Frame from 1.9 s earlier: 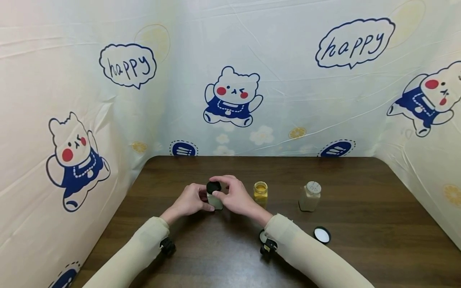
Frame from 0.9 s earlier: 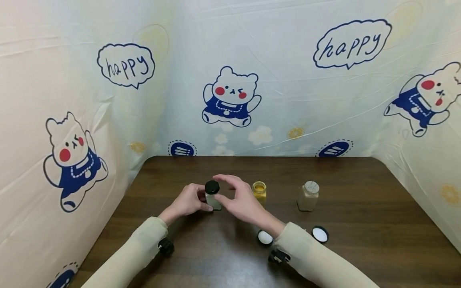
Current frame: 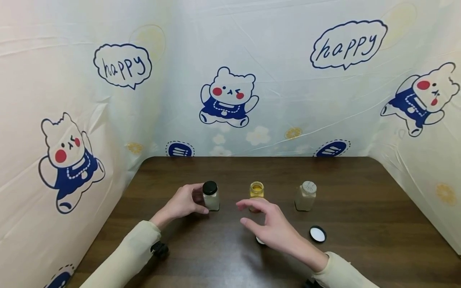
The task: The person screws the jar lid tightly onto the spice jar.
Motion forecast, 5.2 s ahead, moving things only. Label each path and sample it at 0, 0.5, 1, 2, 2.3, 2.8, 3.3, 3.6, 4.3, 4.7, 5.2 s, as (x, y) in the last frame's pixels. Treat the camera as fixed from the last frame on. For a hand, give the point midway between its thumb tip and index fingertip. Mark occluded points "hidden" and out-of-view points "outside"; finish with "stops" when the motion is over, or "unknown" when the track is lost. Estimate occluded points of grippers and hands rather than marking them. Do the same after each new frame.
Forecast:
left hand: (204, 201) (193, 188) (216, 202) (238, 213) (240, 213) (241, 207) (242, 202) (243, 199) (246, 198) stops
right hand: (232, 213) (241, 217) (242, 221) (249, 225) (251, 228) (253, 231) (254, 232) (255, 233) (254, 237) stops

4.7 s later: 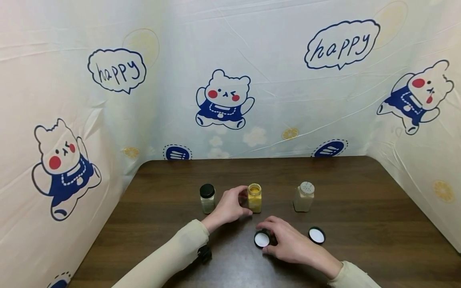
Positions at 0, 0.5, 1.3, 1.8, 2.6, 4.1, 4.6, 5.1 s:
black jar lid with white liner: (262, 239) (262, 239) (262, 240) (265, 241) (265, 240) (270, 215) (270, 208) (270, 201)
right hand: (252, 241) (252, 242) (253, 243) (255, 243) (255, 242) (261, 217) (260, 208) (260, 201)

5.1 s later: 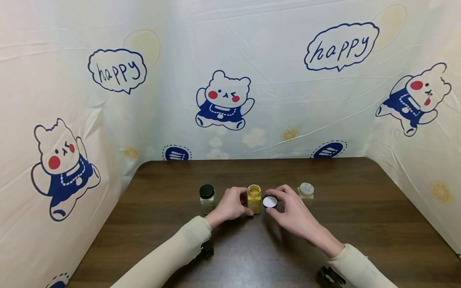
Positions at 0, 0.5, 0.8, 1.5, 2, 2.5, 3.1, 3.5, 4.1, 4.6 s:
black jar lid with white liner: (269, 202) (269, 200) (268, 199) (268, 198) (267, 196) (265, 193) (259, 190) (257, 189) stops
right hand: (260, 202) (259, 200) (258, 199) (257, 197) (255, 195) (252, 192) (247, 191) (245, 187) stops

